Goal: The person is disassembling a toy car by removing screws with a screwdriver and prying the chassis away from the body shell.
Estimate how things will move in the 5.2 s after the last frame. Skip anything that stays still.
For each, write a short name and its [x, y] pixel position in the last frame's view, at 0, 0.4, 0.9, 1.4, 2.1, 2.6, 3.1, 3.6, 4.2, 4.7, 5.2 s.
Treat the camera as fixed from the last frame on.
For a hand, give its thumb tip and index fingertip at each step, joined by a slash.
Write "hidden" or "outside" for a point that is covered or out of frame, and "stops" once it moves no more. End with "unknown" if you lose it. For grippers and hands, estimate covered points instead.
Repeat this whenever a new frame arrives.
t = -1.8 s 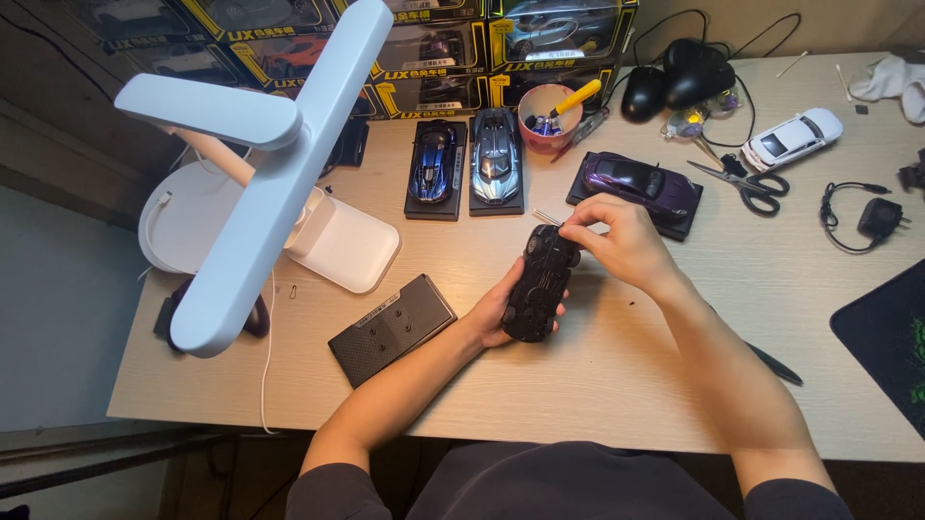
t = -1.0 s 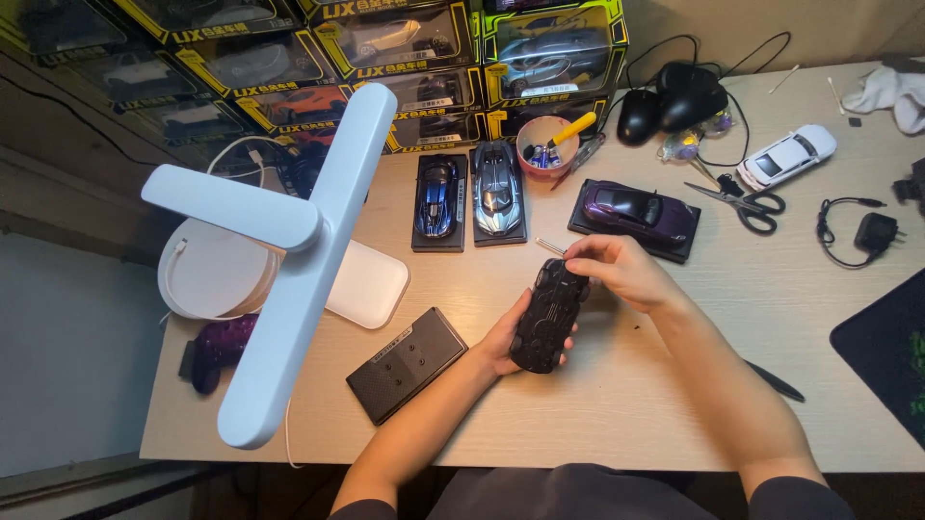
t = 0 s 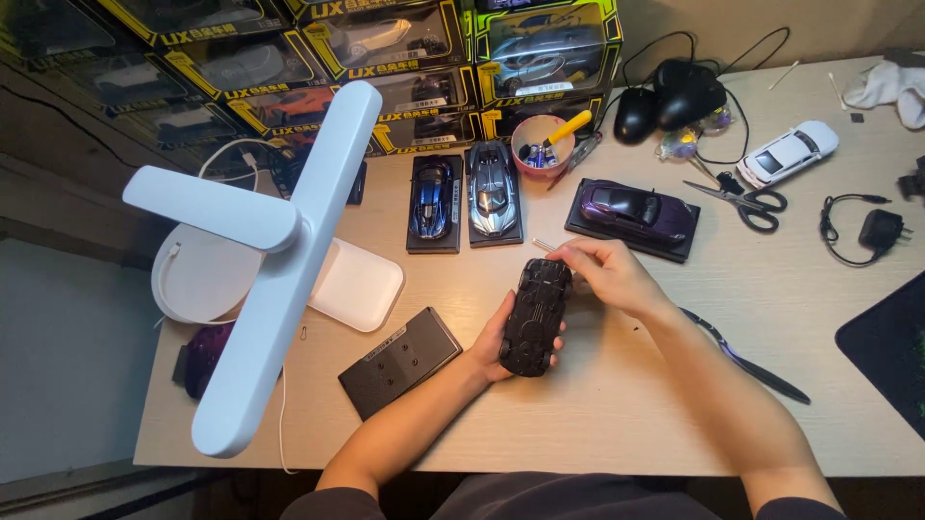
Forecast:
black toy car: [536, 316] [530, 311] [528, 307] [527, 306] [527, 306] [517, 298] stops
left hand: [511, 287]/[561, 311] [502, 284]/[554, 304] [500, 281]/[552, 299] [501, 282]/[553, 289] [499, 280]/[550, 298] [484, 277]/[540, 290] [484, 278]/[535, 287] stops
right hand: [560, 251]/[549, 257] [603, 271]/[602, 266] [632, 341]/[630, 323] [650, 359]/[636, 342] [625, 343]/[618, 324] [527, 350]/[529, 349] [512, 354]/[521, 354] stops

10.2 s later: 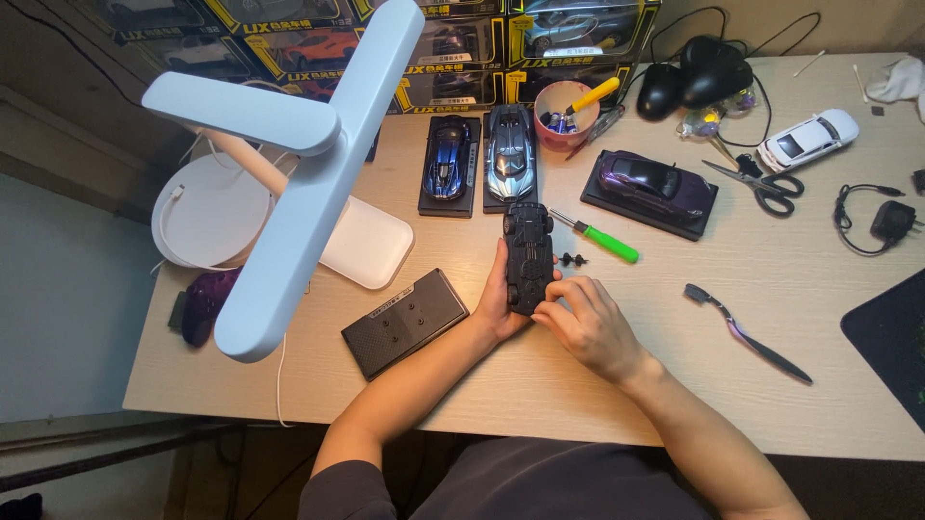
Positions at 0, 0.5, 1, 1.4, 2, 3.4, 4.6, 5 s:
green-handled screwdriver: [596, 234] [596, 234] [596, 234] [596, 234] [596, 234] [596, 234] [587, 177] [569, 179]
right hand: [535, 309]/[544, 308] [535, 310]/[541, 309] [534, 308]/[540, 308] [532, 311]/[555, 270] [532, 311]/[558, 267] [626, 254]/[643, 239] [617, 157]/[622, 145] [590, 164]/[591, 149]

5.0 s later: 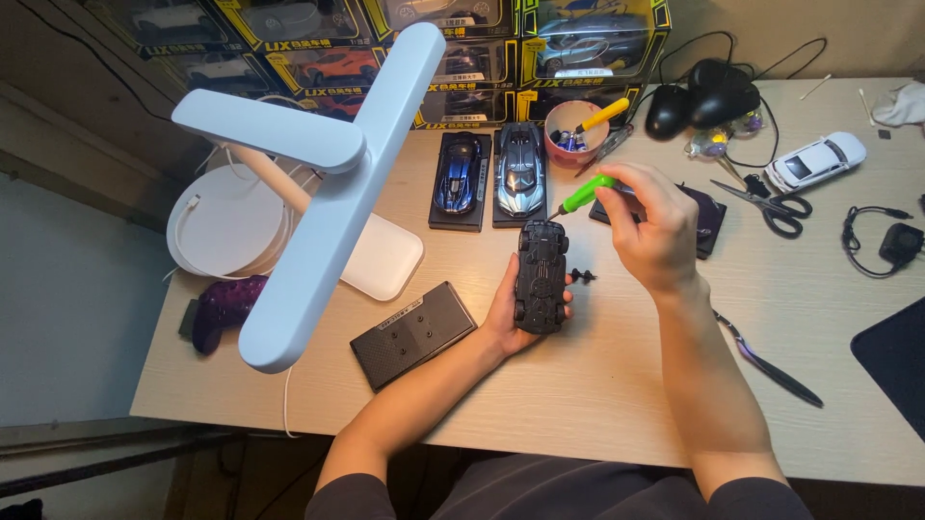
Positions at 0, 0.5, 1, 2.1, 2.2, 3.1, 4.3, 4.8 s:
black toy car: [541, 277] [540, 275] [551, 285] [556, 289] stops
green-handled screwdriver: [581, 196] [575, 207] [608, 219] [609, 222] stops
left hand: [513, 253]/[561, 265] [514, 252]/[562, 265] [531, 259]/[573, 277] [539, 261]/[578, 285] stops
right hand: [602, 182]/[604, 168] [588, 197]/[583, 188] [638, 175]/[656, 214] [616, 203]/[651, 209] [630, 202]/[646, 188] [618, 207]/[657, 206] [628, 207]/[665, 214] [623, 220]/[648, 198]

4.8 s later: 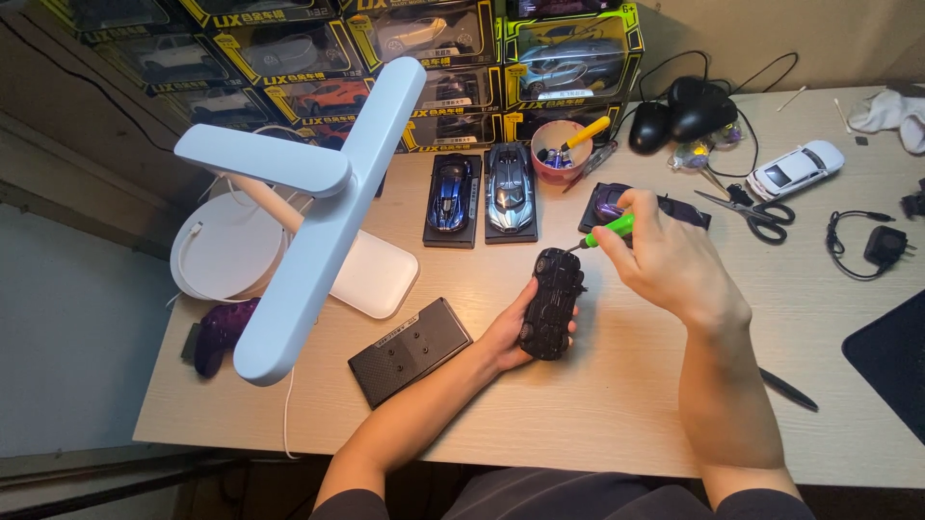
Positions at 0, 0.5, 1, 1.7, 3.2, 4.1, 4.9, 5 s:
left hand: [535, 278]/[572, 300] [537, 277]/[574, 300] [535, 276]/[571, 299] [536, 277]/[572, 300] [536, 275]/[570, 300] [540, 278]/[570, 294] [515, 271]/[562, 285] [513, 272]/[564, 289]
right hand: [606, 233]/[629, 211] [602, 222]/[630, 222] [615, 224]/[630, 206] [608, 239]/[624, 210] [607, 231]/[626, 217] [605, 227]/[631, 222] [593, 231]/[607, 218] [589, 237]/[602, 224]

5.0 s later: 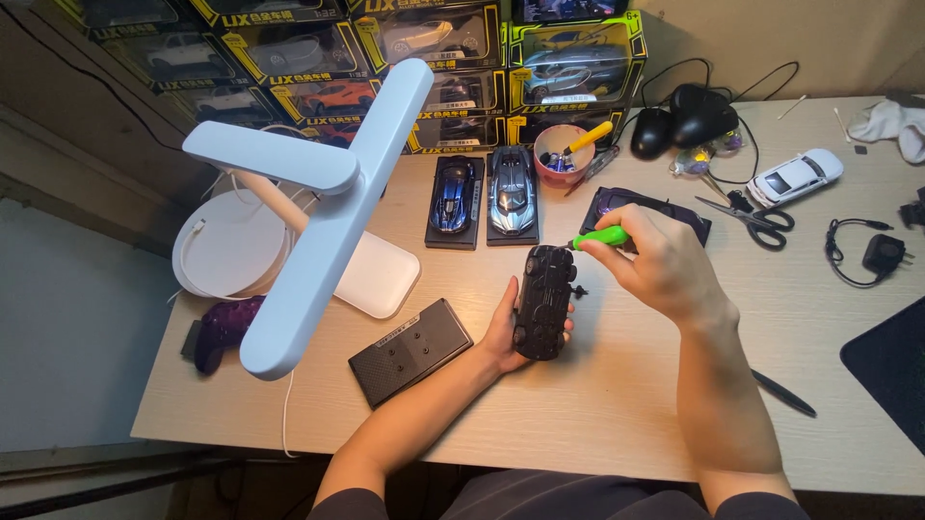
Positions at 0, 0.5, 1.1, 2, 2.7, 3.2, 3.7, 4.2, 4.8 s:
black toy car: [543, 302] [531, 287] stops
green-handled screwdriver: [594, 238] [605, 257] [564, 296] [564, 313] [560, 314] [571, 323] stops
left hand: [514, 274]/[565, 292] [511, 274]/[552, 278] [504, 272]/[545, 278] [508, 273]/[550, 284] [510, 273]/[553, 286] [512, 274]/[552, 286] [511, 271]/[545, 280] stops
right hand: [591, 240]/[604, 227] [612, 253]/[624, 241] [556, 295]/[560, 288] [558, 318]/[580, 308] [559, 314]/[579, 301] [556, 333]/[601, 322] [569, 333]/[591, 323] [569, 337]/[577, 314] [560, 338]/[567, 309]

